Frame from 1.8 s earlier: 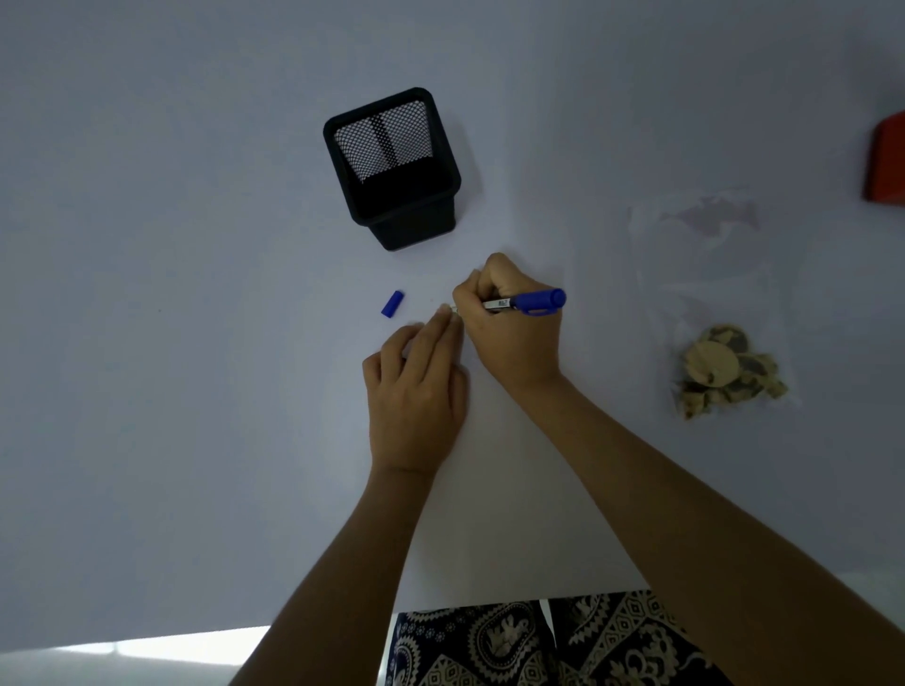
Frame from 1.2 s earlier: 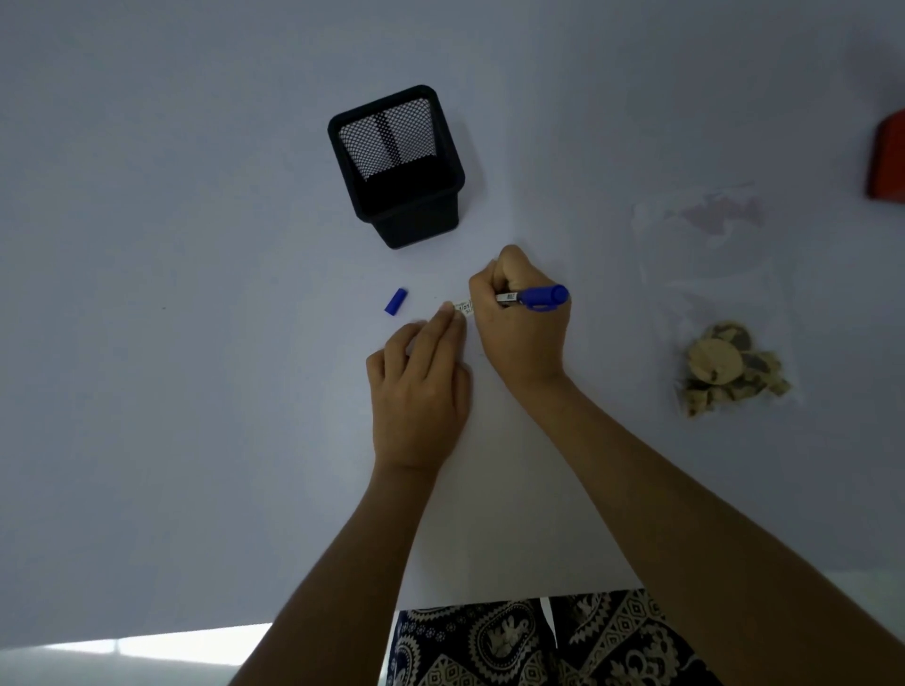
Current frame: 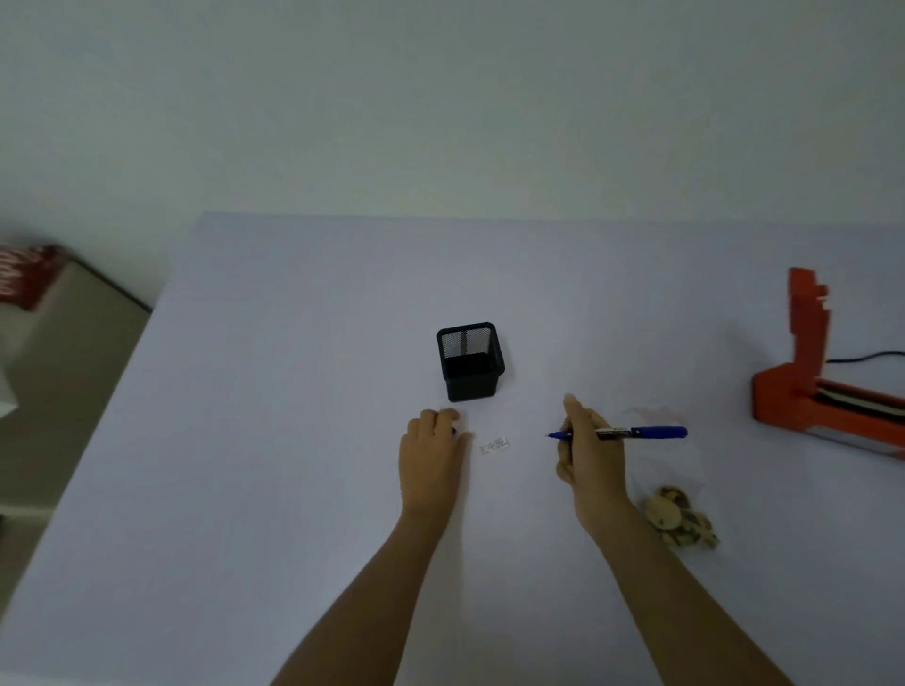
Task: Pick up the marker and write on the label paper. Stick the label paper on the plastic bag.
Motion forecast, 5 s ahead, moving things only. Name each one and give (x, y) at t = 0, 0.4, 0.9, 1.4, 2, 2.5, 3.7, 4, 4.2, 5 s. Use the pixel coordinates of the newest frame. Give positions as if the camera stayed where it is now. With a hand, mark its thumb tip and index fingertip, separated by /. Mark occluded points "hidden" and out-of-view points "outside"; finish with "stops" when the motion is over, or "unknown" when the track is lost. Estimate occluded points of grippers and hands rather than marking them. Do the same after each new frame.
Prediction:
blue marker pen: (619, 433) (589, 410) (558, 331) (575, 276) (517, 257) (451, 344) stops
small blue marker cap: (454, 430) (448, 388) (434, 277) (450, 284) (443, 261) hidden (436, 328) stops
left hand: (465, 440)/(454, 423) (445, 393)/(453, 390) (405, 269)/(441, 263) (409, 286)/(427, 292) (417, 269)/(415, 271) (432, 329)/(428, 327) (484, 441)/(481, 435) (486, 440)/(487, 430) (483, 438)/(485, 433) (487, 443)/(480, 434)
right hand: (566, 400)/(568, 432) (533, 399)/(520, 396) (467, 313)/(460, 292) (480, 277)/(478, 279) (471, 328)/(487, 314) (584, 354)/(574, 357) (499, 446)/(500, 431) (495, 444)/(498, 443) (496, 445)/(500, 429) (504, 438)/(502, 434)

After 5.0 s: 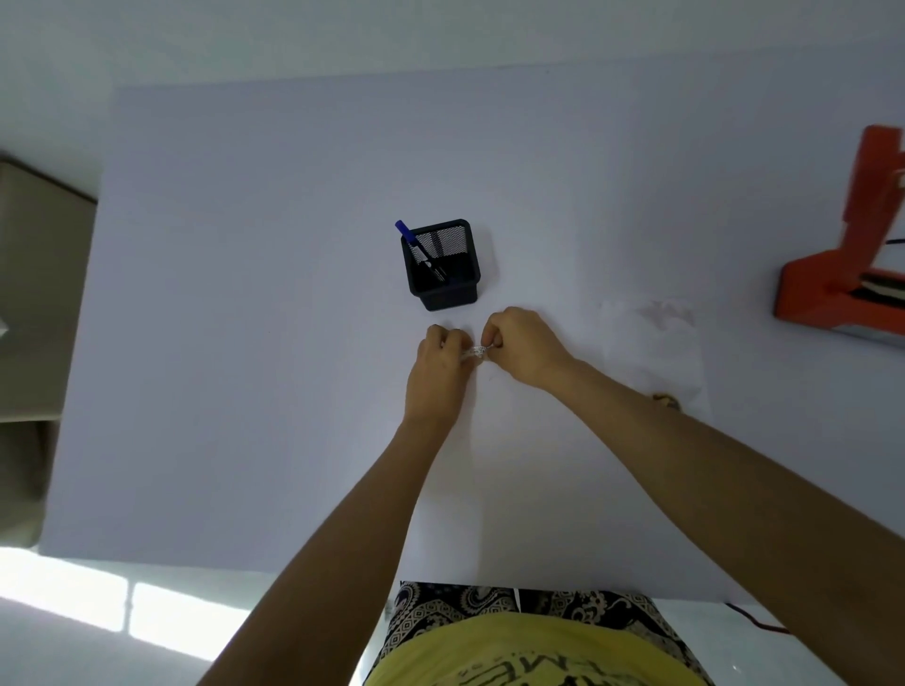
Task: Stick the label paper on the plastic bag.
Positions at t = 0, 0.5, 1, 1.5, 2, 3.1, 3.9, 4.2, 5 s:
white label sticker: (477, 351) (478, 351) (479, 335) (521, 105) hidden hidden (374, 266) (394, 327) (625, 347)
white label backing strip: hidden hidden hidden hidden hidden hidden (464, 299) (466, 375) (466, 382)
left hand: (470, 356)/(463, 347) (474, 352)/(473, 349) (485, 341)/(482, 340) (514, 110)/(515, 67) unknown
right hand: (489, 350)/(487, 345) (486, 351)/(481, 339) (498, 346)/(492, 341) (541, 100)/(535, 123) unknown

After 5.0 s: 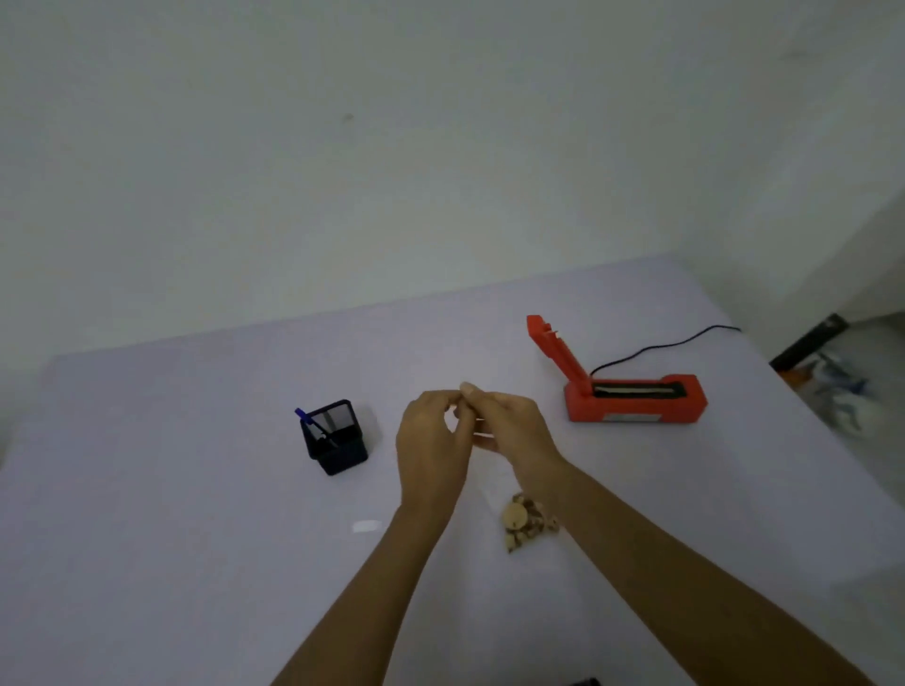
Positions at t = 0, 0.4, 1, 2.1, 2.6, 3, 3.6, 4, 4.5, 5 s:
white label sticker: (453, 449) (515, 444) (507, 466) stops
left hand: (462, 401)/(467, 398) (503, 440)/(498, 432) (494, 467)/(495, 475) (494, 473)/(489, 477) (500, 470)/(483, 476) (500, 472)/(484, 477) stops
right hand: (465, 389)/(455, 405) (525, 436)/(519, 444) (519, 465)/(518, 467) (508, 471)/(520, 472) (515, 472)/(526, 469) (518, 474)/(531, 457) (525, 466)/(532, 457) (522, 465)/(531, 457) (515, 474)/(530, 455) (523, 473)/(530, 455)

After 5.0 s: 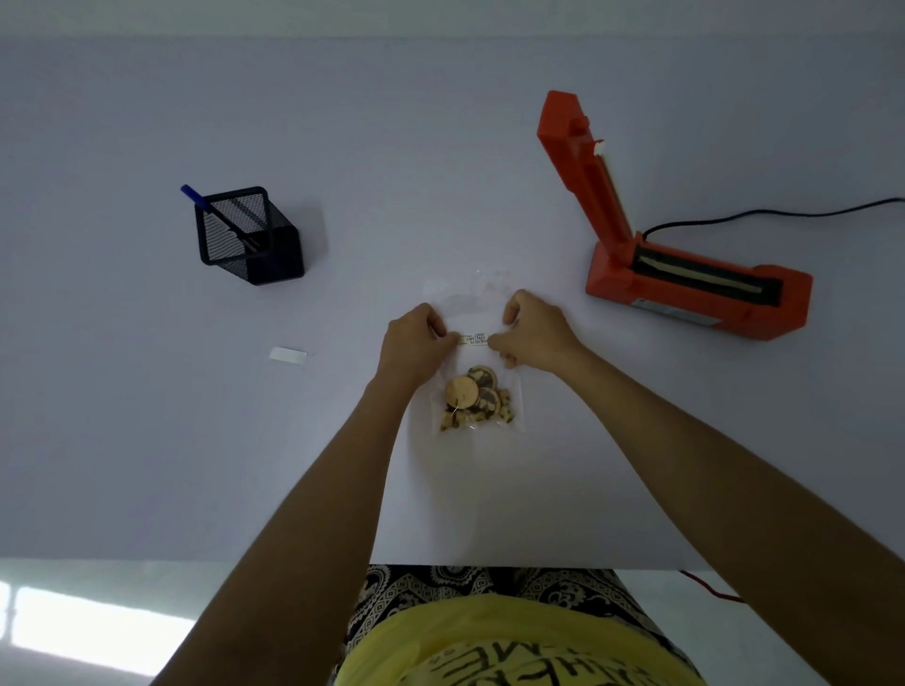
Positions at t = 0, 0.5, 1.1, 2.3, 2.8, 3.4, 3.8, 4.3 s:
white label sticker: (474, 338) (474, 340) (452, 303) (415, 217) stops
clear plastic bag of wooden pieces: (475, 354) (475, 354) (455, 327) (410, 244) stops
orange heat sealer: (694, 284) (694, 284) (694, 284) (683, 279) (693, 280) (682, 277) (669, 266) (632, 140)
left hand: (455, 333)/(442, 334) (423, 337)/(413, 352) (408, 343)/(413, 338) (573, 221)/(570, 189) (709, 235)/(714, 186) (671, 249)/(670, 230) (613, 298)/(643, 212) (582, 166)/(588, 86)
right hand: (494, 343)/(510, 323) (509, 348)/(533, 349) (503, 345)/(500, 345) (790, 331)/(827, 299) (835, 324)/(808, 300) (814, 348)/(815, 295) (785, 344)/(818, 278) (744, 188)/(771, 120)

